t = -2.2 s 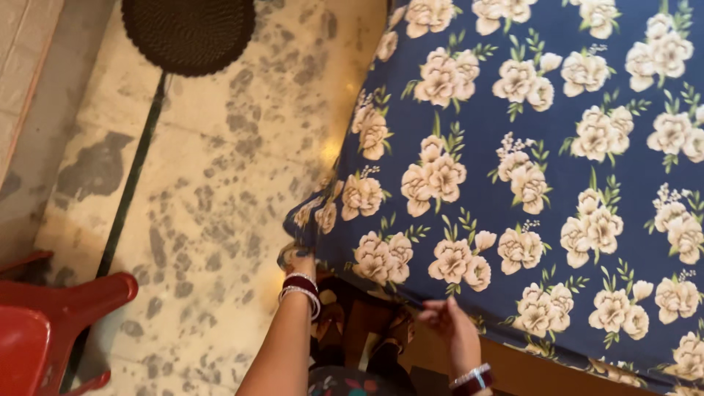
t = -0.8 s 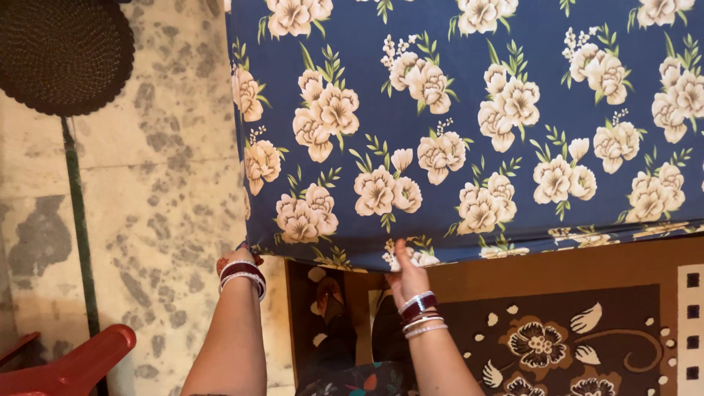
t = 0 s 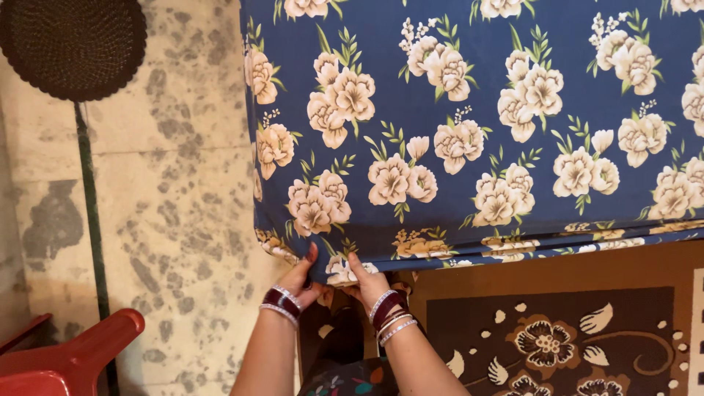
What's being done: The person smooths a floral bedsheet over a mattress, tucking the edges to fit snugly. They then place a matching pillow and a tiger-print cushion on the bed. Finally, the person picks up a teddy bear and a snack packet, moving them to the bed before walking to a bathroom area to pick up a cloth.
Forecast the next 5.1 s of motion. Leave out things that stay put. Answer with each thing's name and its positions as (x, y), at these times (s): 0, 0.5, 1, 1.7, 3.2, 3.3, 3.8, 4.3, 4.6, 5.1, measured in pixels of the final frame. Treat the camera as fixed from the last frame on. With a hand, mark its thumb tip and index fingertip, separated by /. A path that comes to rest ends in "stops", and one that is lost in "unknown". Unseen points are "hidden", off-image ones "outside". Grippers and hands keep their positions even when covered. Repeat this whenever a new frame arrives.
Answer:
blue floral bedsheet: (468, 126) (466, 131) (461, 129) (469, 122) (447, 123) (444, 123) (442, 124) (403, 108) (428, 108) (490, 69)
left hand: (312, 247)/(325, 246) (301, 257)/(300, 246) (269, 236)/(303, 221) (322, 232)/(315, 249) (252, 148)/(282, 135) (254, 127)/(284, 124) (197, 110)/(207, 119) (140, 163)/(148, 167) (124, 226)/(131, 225) (280, 203)/(286, 196)
right hand: (351, 255)/(343, 257) (350, 258)/(343, 258) (420, 230)/(409, 223) (397, 230)/(440, 263) (471, 174)/(448, 159) (454, 170)/(435, 160) (372, 237)/(359, 236) (285, 217)/(277, 168) (259, 240)/(249, 200) (446, 244)/(436, 238)

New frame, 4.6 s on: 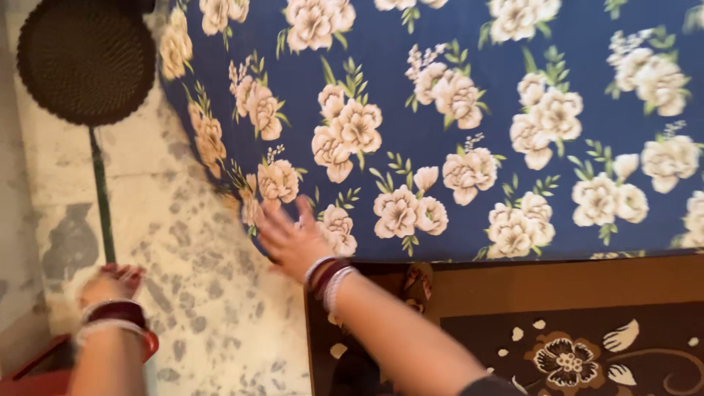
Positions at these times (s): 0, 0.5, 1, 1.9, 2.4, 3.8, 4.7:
blue floral bedsheet: (440, 126) (505, 84) (505, 84) (537, 109) (531, 120) (538, 116) (574, 96)
left hand: (139, 254)/(147, 252) (289, 234)/(296, 226) (530, 242)/(532, 239) (620, 244)/(600, 238) (610, 244)/(594, 241) (606, 220)/(592, 229) (584, 212)/(562, 214)
right hand: (269, 272)/(259, 232) (461, 274)/(451, 266) (702, 272)/(686, 264) outside outside outside outside

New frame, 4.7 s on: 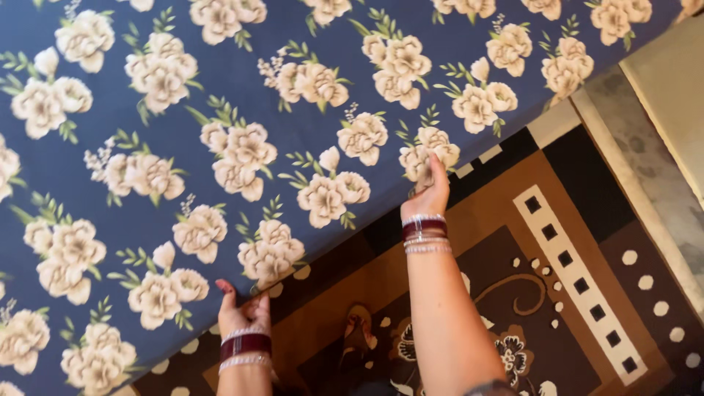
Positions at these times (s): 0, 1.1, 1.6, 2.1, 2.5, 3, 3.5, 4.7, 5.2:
blue floral bedsheet: (253, 137) (252, 134) (221, 157) (185, 185) (150, 211) (95, 228) (85, 219) outside outside
left hand: (218, 279)/(235, 273) (217, 289)/(232, 284) (139, 338)/(146, 329) outside/(74, 378) outside outside outside outside unknown
right hand: (436, 153)/(432, 146) (503, 110)/(483, 101) (396, 181)/(419, 144) (329, 219)/(348, 182) outside/(89, 357) outside/(30, 368) outside outside unknown

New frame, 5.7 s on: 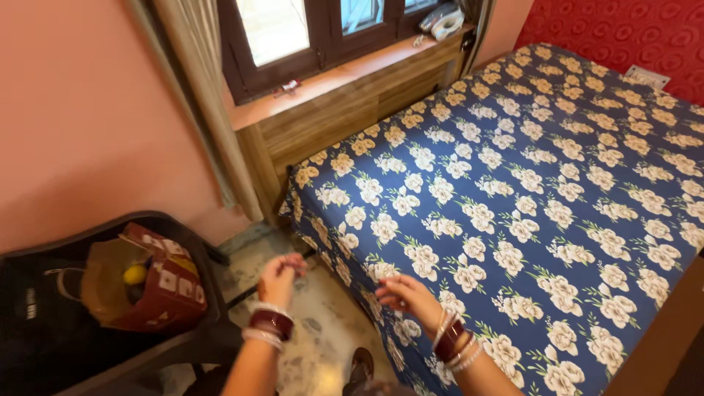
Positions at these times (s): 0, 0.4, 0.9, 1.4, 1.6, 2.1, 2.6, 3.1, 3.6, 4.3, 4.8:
blue floral bedsheet: (506, 209) (506, 209) (506, 209) (506, 209) (439, 239) (430, 252) (416, 252) (411, 255) (411, 236) (387, 215) (384, 217)
left hand: (292, 263)/(297, 260) (284, 180)/(289, 182) (353, 167)/(357, 170) (344, 228)/(345, 231) (334, 245)/(330, 244) (339, 263)/(331, 262) (317, 260)/(312, 268) (324, 267)/(314, 276) (301, 227)/(283, 204) (301, 221)/(300, 213) (292, 222)/(287, 225)
right hand: (390, 283)/(380, 282) (383, 199)/(375, 203) (421, 226)/(416, 226) (396, 298)/(392, 299) (393, 315)/(390, 316) (382, 306)/(384, 309) (376, 317)/(364, 327) (379, 328)/(367, 338) (368, 274)/(361, 280) (361, 203)/(380, 190) (299, 232)/(306, 229)

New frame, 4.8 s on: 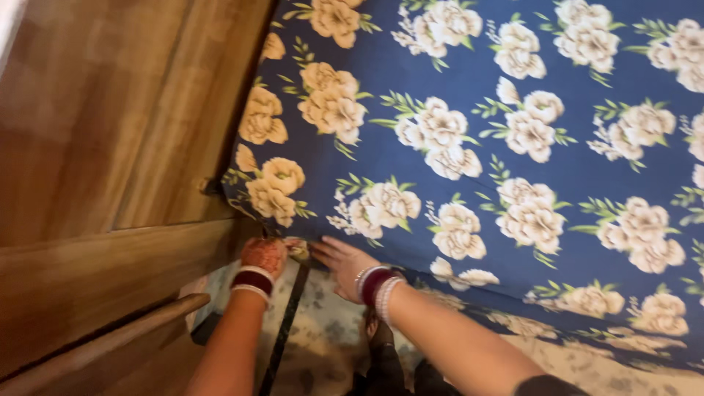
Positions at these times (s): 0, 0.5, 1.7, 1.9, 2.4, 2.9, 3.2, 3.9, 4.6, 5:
blue floral bedsheet: (473, 160) (569, 155) (614, 179) (698, 186) outside outside outside (677, 194) (596, 177) (598, 185)
left hand: (288, 246)/(283, 253) (330, 185)/(316, 183) (543, 236)/(532, 198) (585, 252)/(572, 213) (587, 255)/(570, 217) outside (700, 368)/(700, 362) (602, 297)/(607, 313) (550, 261)/(544, 263) (555, 244)/(537, 246)
right hand: (343, 292)/(343, 268) (422, 133)/(448, 99) (610, 194)/(642, 164) outside outside outside outside outside outside/(697, 335) outside

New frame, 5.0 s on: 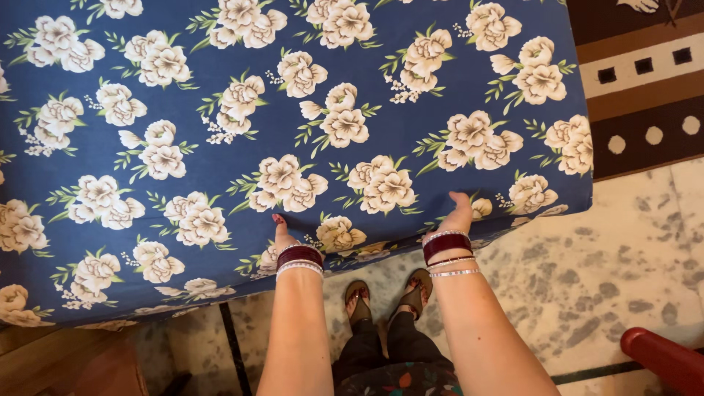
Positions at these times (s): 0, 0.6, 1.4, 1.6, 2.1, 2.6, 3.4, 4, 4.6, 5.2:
blue floral bedsheet: (292, 143) (308, 151) (340, 159) (336, 156) (325, 148) (329, 140) (369, 123) (393, 110) (448, 88) (462, 72)
left hand: (274, 212)/(294, 212) (289, 260)/(298, 257) (288, 220)/(300, 205) (294, 222)/(305, 207) (265, 258)/(279, 239) (358, 292)/(363, 277) (481, 262)/(484, 225) (510, 214)/(500, 197) (546, 191)/(570, 152) (553, 209)/(576, 175)
right hand: (453, 189)/(452, 200) (471, 216)/(465, 216) (479, 180)/(467, 159) (484, 172)/(473, 151) (538, 202)/(516, 179) (471, 258)/(474, 238) (536, 234)/(549, 225) (580, 200)/(588, 196) (586, 202)/(602, 193) (604, 214)/(612, 198)

